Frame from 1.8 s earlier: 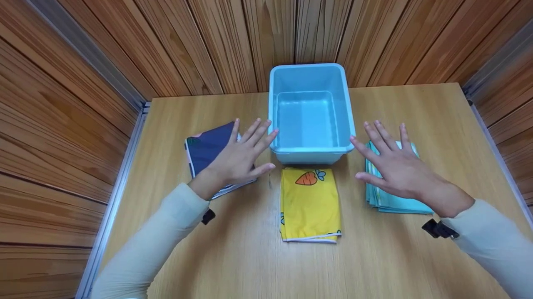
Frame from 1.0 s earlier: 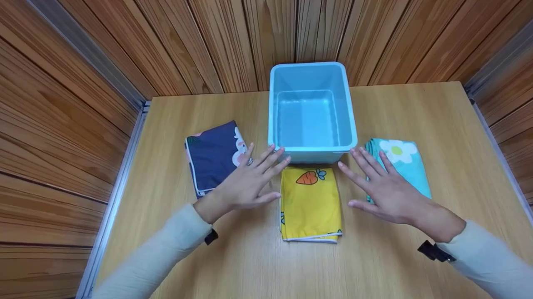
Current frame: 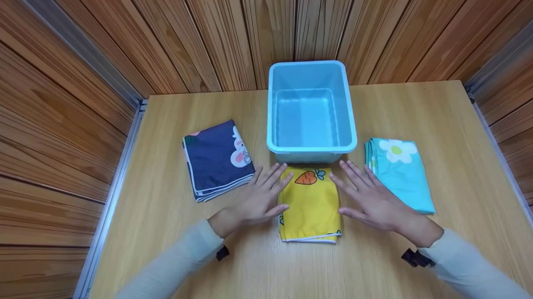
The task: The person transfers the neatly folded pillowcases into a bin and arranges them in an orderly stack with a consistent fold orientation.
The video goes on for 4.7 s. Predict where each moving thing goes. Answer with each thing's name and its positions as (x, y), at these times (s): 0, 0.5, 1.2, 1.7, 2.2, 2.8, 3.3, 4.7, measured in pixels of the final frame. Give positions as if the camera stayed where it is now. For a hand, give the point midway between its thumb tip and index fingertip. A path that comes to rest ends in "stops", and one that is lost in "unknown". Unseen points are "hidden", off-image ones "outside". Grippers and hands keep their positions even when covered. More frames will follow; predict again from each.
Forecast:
right hand: (338, 193) (336, 194) (331, 192) (328, 194) (326, 196) (326, 195) (324, 196) (320, 202)

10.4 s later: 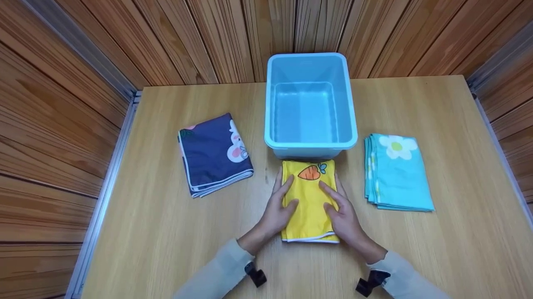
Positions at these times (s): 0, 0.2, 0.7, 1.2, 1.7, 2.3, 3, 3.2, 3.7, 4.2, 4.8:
yellow folded pillowcase with carrot print: (309, 201) (309, 201) (310, 201) (310, 200) (310, 200) (311, 199) (312, 198) (313, 198) (314, 196) (313, 195) (314, 190)
left hand: (298, 186) (299, 186) (298, 185) (298, 184) (298, 184) (299, 183) (299, 182) (299, 181) (299, 179) (298, 178) (297, 173)
right hand: (326, 193) (327, 193) (327, 193) (328, 193) (327, 192) (329, 191) (331, 191) (331, 190) (333, 188) (333, 187) (336, 183)

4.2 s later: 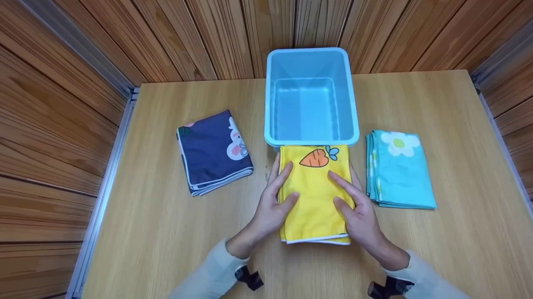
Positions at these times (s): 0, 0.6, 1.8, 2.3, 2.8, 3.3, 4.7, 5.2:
yellow folded pillowcase with carrot print: (315, 194) (315, 189) (317, 174) (318, 168) (318, 162) (319, 156) (322, 135) (321, 127)
left hand: (299, 176) (298, 172) (300, 156) (300, 150) (298, 145) (300, 139) (303, 118) (301, 110)
right hand: (335, 185) (337, 181) (339, 165) (340, 159) (340, 153) (342, 147) (346, 124) (345, 117)

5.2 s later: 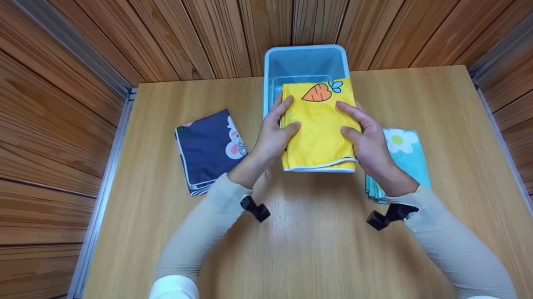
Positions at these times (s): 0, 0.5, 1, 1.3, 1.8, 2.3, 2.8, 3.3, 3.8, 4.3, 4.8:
yellow folded pillowcase with carrot print: (319, 125) (318, 117) (318, 111) (317, 106) (316, 99) (315, 95) (313, 91) (311, 92) (312, 91) (314, 94) (307, 114)
left hand: (299, 108) (298, 99) (297, 93) (297, 89) (298, 82) (296, 79) (295, 76) (294, 77) (297, 77) (296, 72) (296, 70)
right hand: (343, 115) (343, 106) (343, 100) (342, 95) (342, 87) (341, 84) (337, 80) (336, 81) (336, 81) (340, 76) (339, 76)

